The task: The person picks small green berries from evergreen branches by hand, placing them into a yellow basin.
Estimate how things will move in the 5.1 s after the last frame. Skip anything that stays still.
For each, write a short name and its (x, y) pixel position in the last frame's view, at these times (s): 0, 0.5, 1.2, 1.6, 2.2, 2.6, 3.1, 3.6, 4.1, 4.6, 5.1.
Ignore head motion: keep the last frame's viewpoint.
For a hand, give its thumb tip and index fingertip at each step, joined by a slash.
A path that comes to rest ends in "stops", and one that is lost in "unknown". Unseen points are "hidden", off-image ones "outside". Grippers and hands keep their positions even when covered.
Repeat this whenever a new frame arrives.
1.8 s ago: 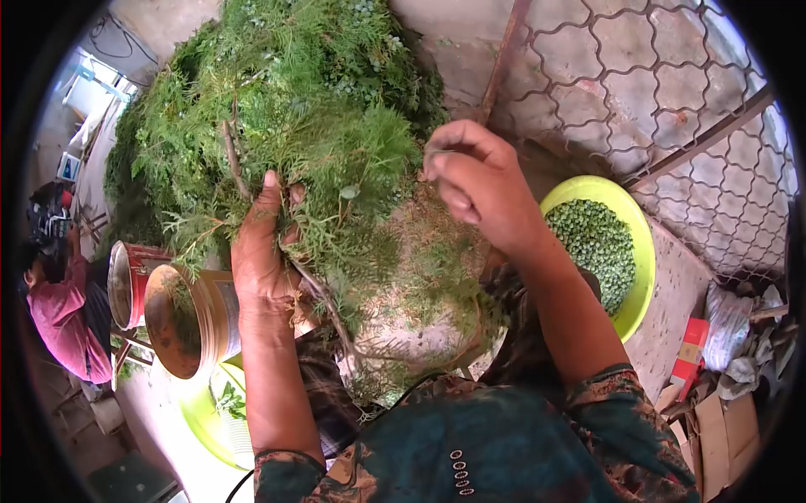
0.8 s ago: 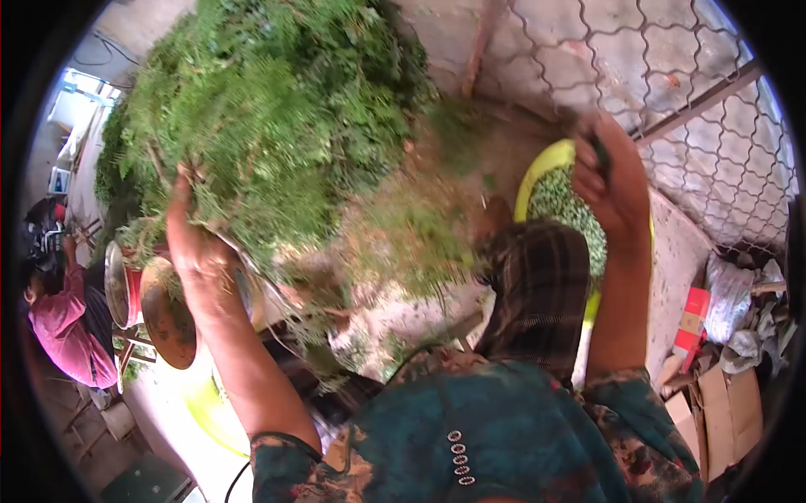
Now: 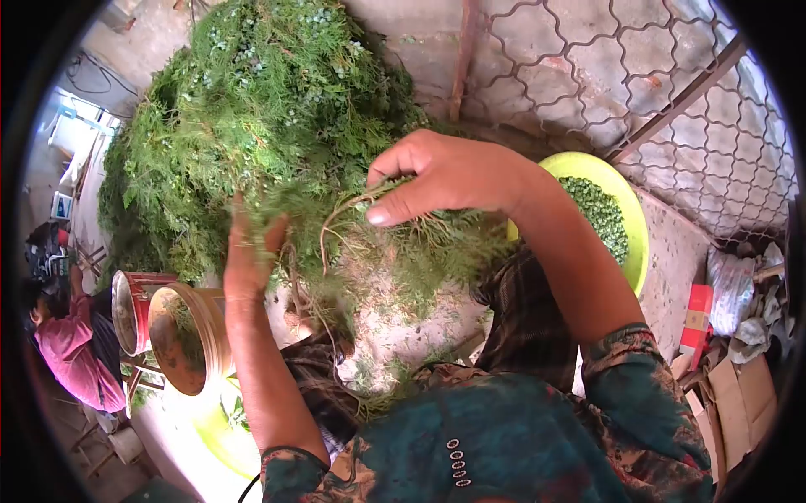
evergreen branch with berries: (353, 233) (348, 207) (340, 194) (333, 183) (346, 180) (326, 184) (340, 191) (351, 187) (347, 189) (357, 200) (342, 194)
left hand: (285, 213)/(250, 195) (314, 203)/(322, 200) (306, 199)/(317, 192) (287, 205)/(308, 197) (317, 195)/(327, 201) (264, 186)/(303, 180) (313, 184)/(312, 185) (322, 185)/(324, 195) (308, 193)/(307, 198) (337, 202)/(335, 202) (297, 195)/(302, 198)
right hand: (381, 227)/(380, 213) (340, 151)/(355, 143) (333, 180)/(334, 194) (393, 165)/(379, 193) (329, 193)/(334, 195) (360, 164)/(357, 185) (384, 156)/(384, 149) (363, 178)/(378, 167) (408, 141)/(404, 153) (419, 124)/(419, 135) (377, 182)/(370, 209)

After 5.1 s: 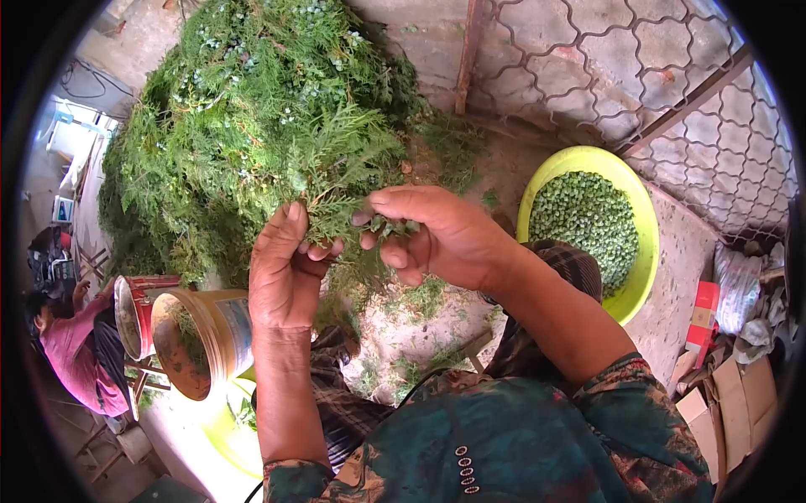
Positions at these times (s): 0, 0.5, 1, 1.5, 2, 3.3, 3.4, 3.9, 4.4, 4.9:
evergreen branch with berries: (340, 207) (347, 207) (336, 203) (344, 201) (358, 200) (373, 232) (375, 228) (382, 253) (378, 260) (345, 251)
left hand: (290, 209)/(296, 211) (336, 203)/(340, 208) (353, 212)/(337, 200) (348, 209)/(336, 201) (337, 205)/(340, 219) (353, 234)/(350, 228) (359, 240)/(354, 221) (367, 244)/(374, 242) (365, 246)/(364, 247) (322, 232)/(319, 224)
right hand: (379, 195)/(372, 224) (373, 195)/(370, 212) (377, 181)/(366, 206) (413, 162)/(409, 171) (375, 183)/(374, 200) (622, 191)/(628, 174) (601, 226)/(606, 201) (383, 269)/(377, 218) (382, 218)/(380, 203) (419, 145)/(412, 177)

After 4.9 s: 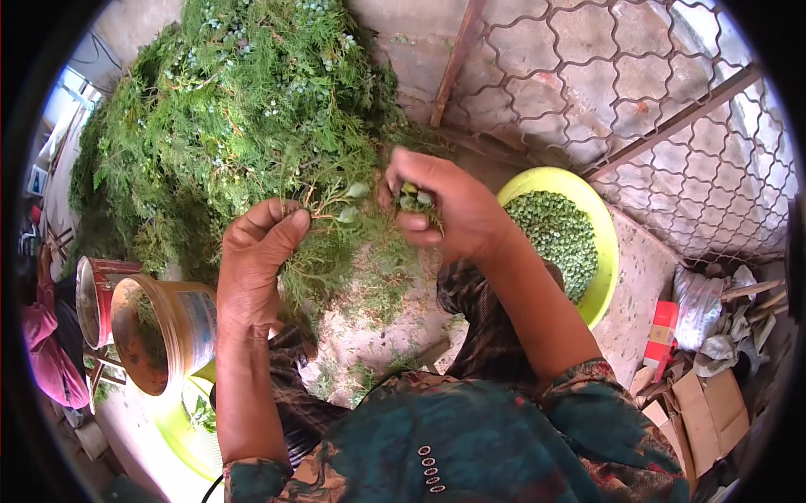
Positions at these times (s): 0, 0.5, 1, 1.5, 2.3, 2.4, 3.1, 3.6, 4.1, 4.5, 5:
evergreen branch with berries: (325, 239) (337, 232) (325, 219) (353, 249) (346, 237) (344, 237) (334, 216) (335, 224) (323, 214) (348, 188) (348, 189)
handful of small green berries: (414, 199) (463, 158) (389, 206) (418, 167) (374, 186) (374, 186) (371, 180) (350, 202) (395, 184) (386, 194) (376, 195)
left hand: (305, 218)/(302, 211) (321, 223)/(320, 218) (310, 204)/(310, 200) (358, 238)/(357, 204) (340, 186)/(342, 184) (335, 182)/(341, 184) (316, 176)/(313, 161) (330, 195)/(328, 190) (297, 181)/(296, 172) (384, 216)/(375, 187) (359, 189)/(359, 193)
right hand: (409, 145)/(398, 174) (428, 136)/(429, 139) (364, 213)/(359, 187) (427, 136)/(416, 145) (379, 170)/(361, 169) (371, 171)/(355, 163) (348, 188)/(342, 184) (343, 212)/(350, 203) (398, 143)/(359, 162) (377, 190)/(369, 169) (382, 163)/(357, 171)

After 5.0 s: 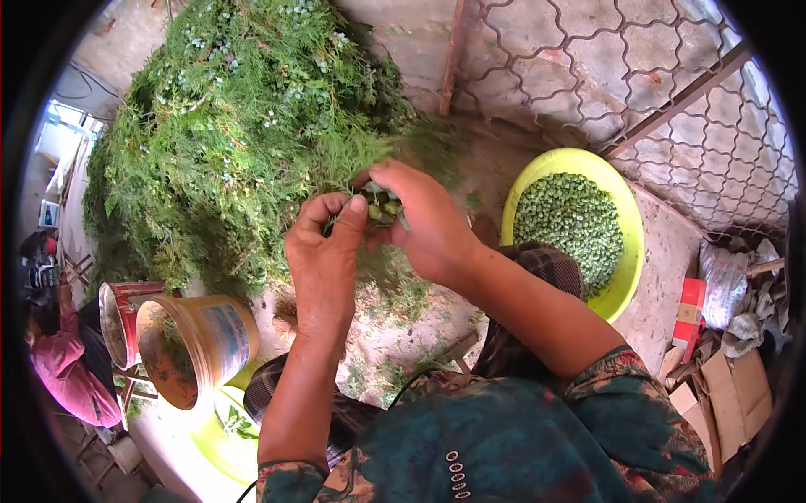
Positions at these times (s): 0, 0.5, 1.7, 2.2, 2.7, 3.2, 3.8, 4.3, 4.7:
evergreen branch with berries: (350, 201) (342, 217) (280, 296) (285, 299) (294, 290) (314, 241) (320, 244) (336, 217) (320, 219)
left hand: (361, 201)/(362, 204) (319, 195)/(328, 204) (180, 262)/(180, 243) (184, 273)/(181, 248) (198, 253)/(203, 237) (264, 222)/(261, 218) (307, 221)/(305, 203) (372, 244)/(361, 219) (312, 214)/(319, 213)
right hand: (382, 170)/(358, 181) (363, 184)/(359, 188) (452, 241)/(450, 238) (445, 221)/(448, 214) (434, 239)/(434, 233) (431, 183)/(419, 187) (416, 156)/(389, 180) (386, 152)/(353, 165) (368, 178)/(354, 192)

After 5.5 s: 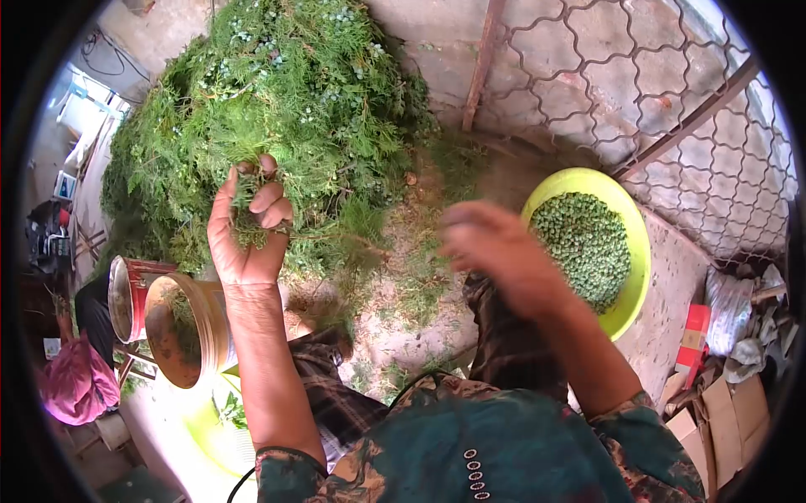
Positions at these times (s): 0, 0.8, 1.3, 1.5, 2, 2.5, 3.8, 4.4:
evergreen branch with berries: (290, 207) (367, 297) (336, 265) (331, 222) (328, 233) (267, 245) (291, 284) (280, 274)
left hand: (229, 176)/(244, 164) (413, 369)/(421, 365) (460, 376)/(463, 370) (354, 334)/(372, 308) (270, 183)/(283, 186) (205, 187)/(238, 168) (211, 197)/(222, 188) (198, 202)/(208, 193)
right hand: (463, 231)/(451, 222) (352, 216)/(361, 236) (356, 269)/(333, 248) (367, 241)/(334, 210) (362, 295)/(326, 273) (362, 343)/(323, 330) (392, 186)/(387, 193) (486, 297)/(456, 200)

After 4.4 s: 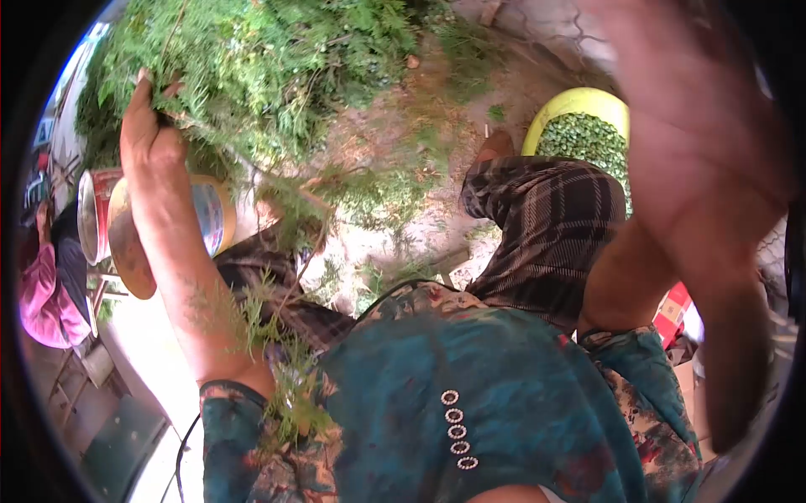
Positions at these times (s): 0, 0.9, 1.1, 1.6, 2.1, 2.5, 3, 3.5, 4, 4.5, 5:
evergreen branch with berries: (239, 151) (226, 23) outside (254, 15) outside (263, 21) (285, 44) (360, 2) outside (327, 2) (325, 7)
left hand: (148, 76)/(162, 64) (156, 66)/(178, 61) (161, 54)/(185, 43) (182, 43)/(200, 42) (217, 25)/(229, 31) (302, 37)/(295, 27) (290, 41)/(308, 30) (311, 23)/(325, 22) (284, 29)/(289, 43) (289, 30)/(297, 42) (300, 38)/(305, 49)

